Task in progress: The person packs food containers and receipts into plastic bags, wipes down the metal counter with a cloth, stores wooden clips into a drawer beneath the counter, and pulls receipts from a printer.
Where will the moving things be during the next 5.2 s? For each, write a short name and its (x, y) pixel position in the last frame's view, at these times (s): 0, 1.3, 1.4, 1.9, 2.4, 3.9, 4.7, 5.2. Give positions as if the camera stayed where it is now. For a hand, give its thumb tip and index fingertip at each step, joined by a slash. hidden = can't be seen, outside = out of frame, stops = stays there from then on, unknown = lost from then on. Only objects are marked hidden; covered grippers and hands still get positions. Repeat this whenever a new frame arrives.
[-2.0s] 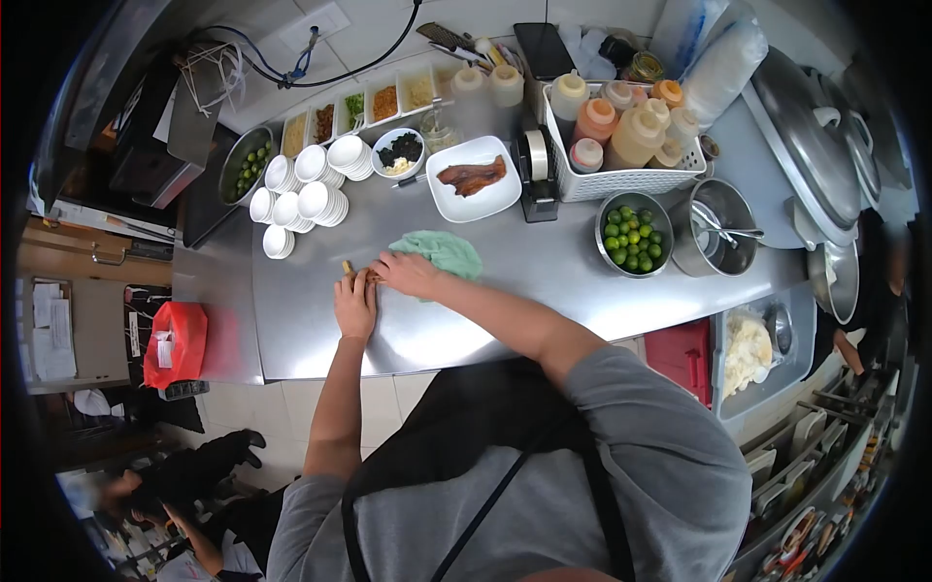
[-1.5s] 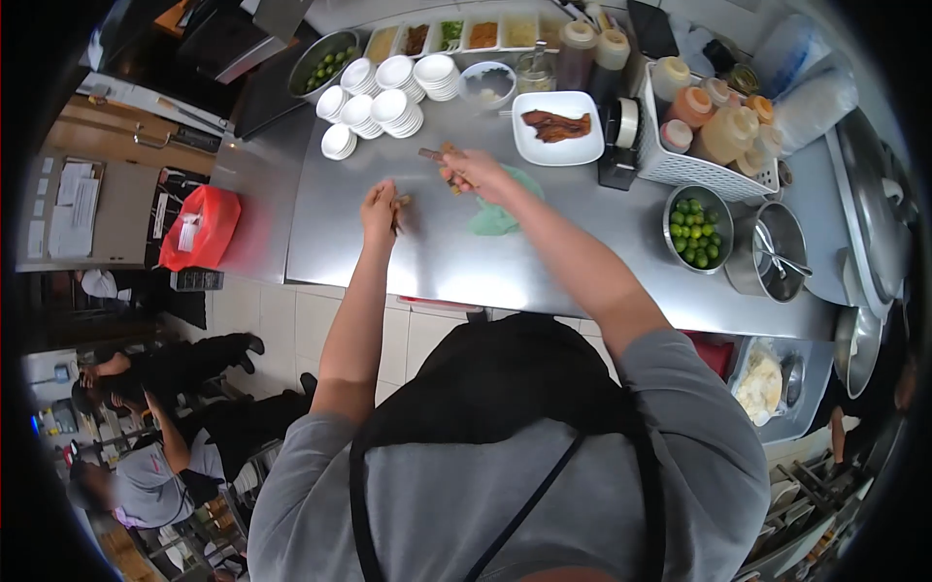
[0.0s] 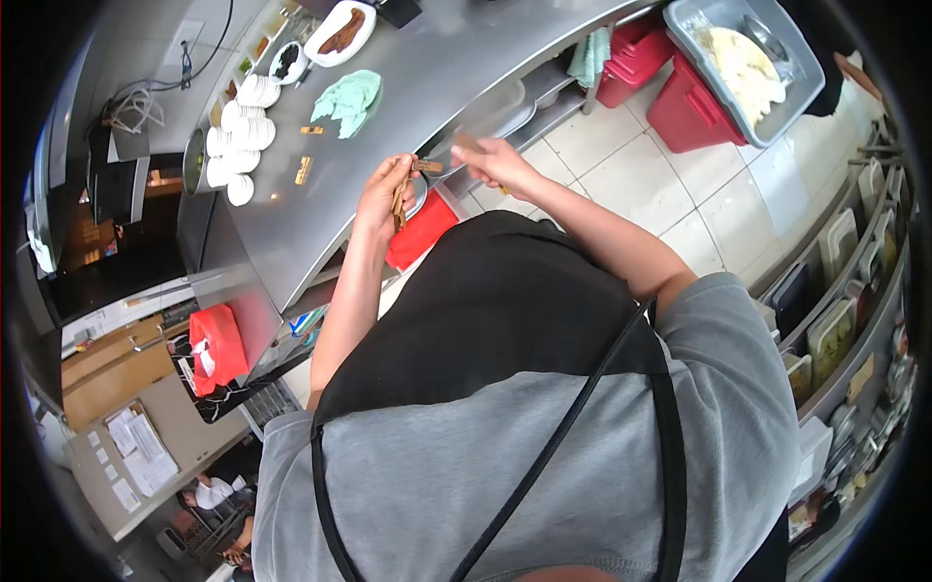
bunch of wooden clips: (478, 154) (517, 110) (511, 102) (521, 125) (531, 125) (470, 168) (554, 69) (568, 54)
bunch of wooden clips: (405, 189) (405, 229) (408, 228) (421, 214) (423, 205) (417, 239) (396, 224) (402, 205)
left hand: (403, 157)/(413, 160) (404, 209)/(407, 197) (409, 209)/(412, 196) (416, 191)/(431, 184) (421, 184)/(433, 176) (428, 195)/(433, 191) (392, 208)/(390, 180) (396, 187)/(394, 158)
right hand: (454, 151)/(458, 165) (506, 114)/(511, 113) (499, 107)/(506, 104) (507, 127)/(509, 120) (530, 119)/(525, 116) (453, 158)/(447, 164) (565, 78)/(565, 66) (561, 50)/(561, 55)

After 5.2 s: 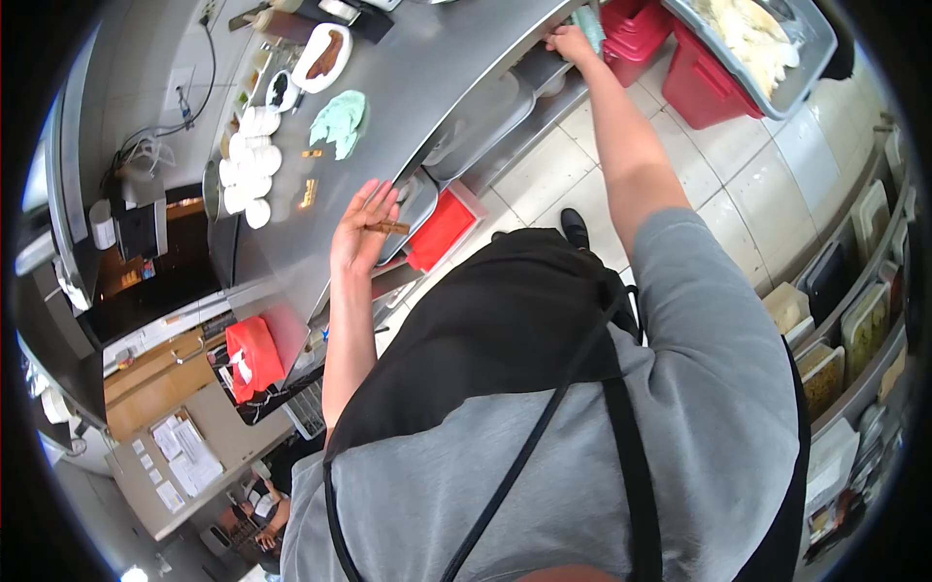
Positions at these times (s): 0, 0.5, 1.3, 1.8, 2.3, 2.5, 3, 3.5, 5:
bunch of wooden clips: (386, 227) (396, 210) (425, 247) (358, 295) (346, 292) (346, 293) (317, 299) (346, 268) (387, 241)
left hand: (377, 212)/(375, 182) (384, 198)/(388, 166) (384, 284)/(371, 276) (352, 307)/(343, 293) (343, 310)/(341, 302) (345, 313)/(343, 301) (310, 307)/(324, 301) (347, 274)/(350, 261) (366, 330)/(374, 326)
right hand: (543, 38)/(545, 43) (445, 166)/(446, 176) (430, 257)/(439, 251) (370, 298)/(376, 293) (344, 284)/(344, 276) (348, 287)/(351, 280) (309, 283)/(307, 276) (358, 255)/(357, 252) (393, 245)/(392, 219)

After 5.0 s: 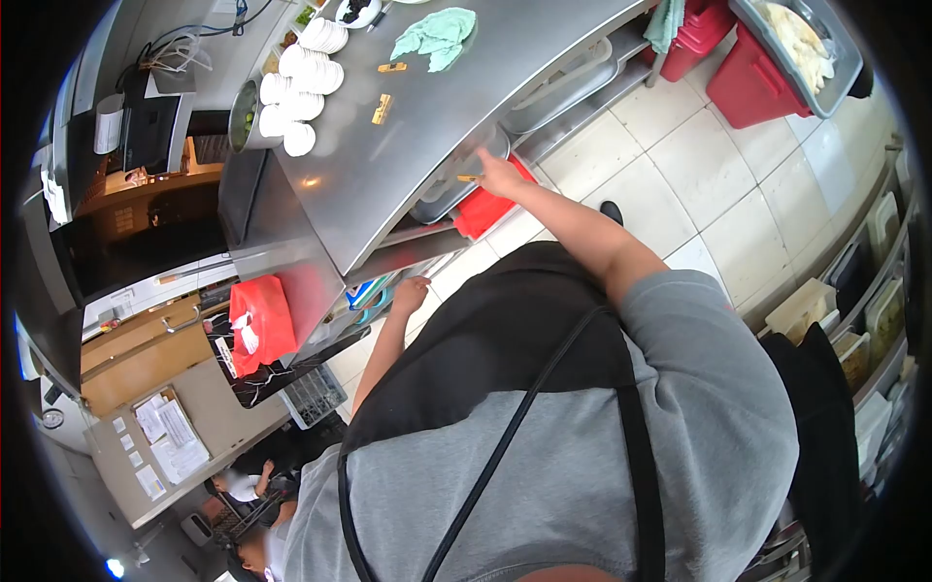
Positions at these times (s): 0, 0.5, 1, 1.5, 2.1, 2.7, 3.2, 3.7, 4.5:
white printed receipt: hidden hidden hidden hidden hidden (111, 132) (166, 177) (97, 71) hidden
left hand: (421, 287)/(429, 284) (438, 266)/(442, 260) (357, 359)/(370, 349) (404, 385)/(424, 407) (222, 418)/(235, 411) (162, 316)/(166, 286) (116, 216)/(124, 173) (103, 175)/(102, 171) (102, 153)/(101, 161)
right hand: (476, 181)/(476, 154) (477, 155)/(480, 156) (481, 158)/(475, 153) (461, 148)/(456, 148) (298, 135)/(301, 134) (103, 135)/(90, 114) (144, 166)/(134, 177) unknown

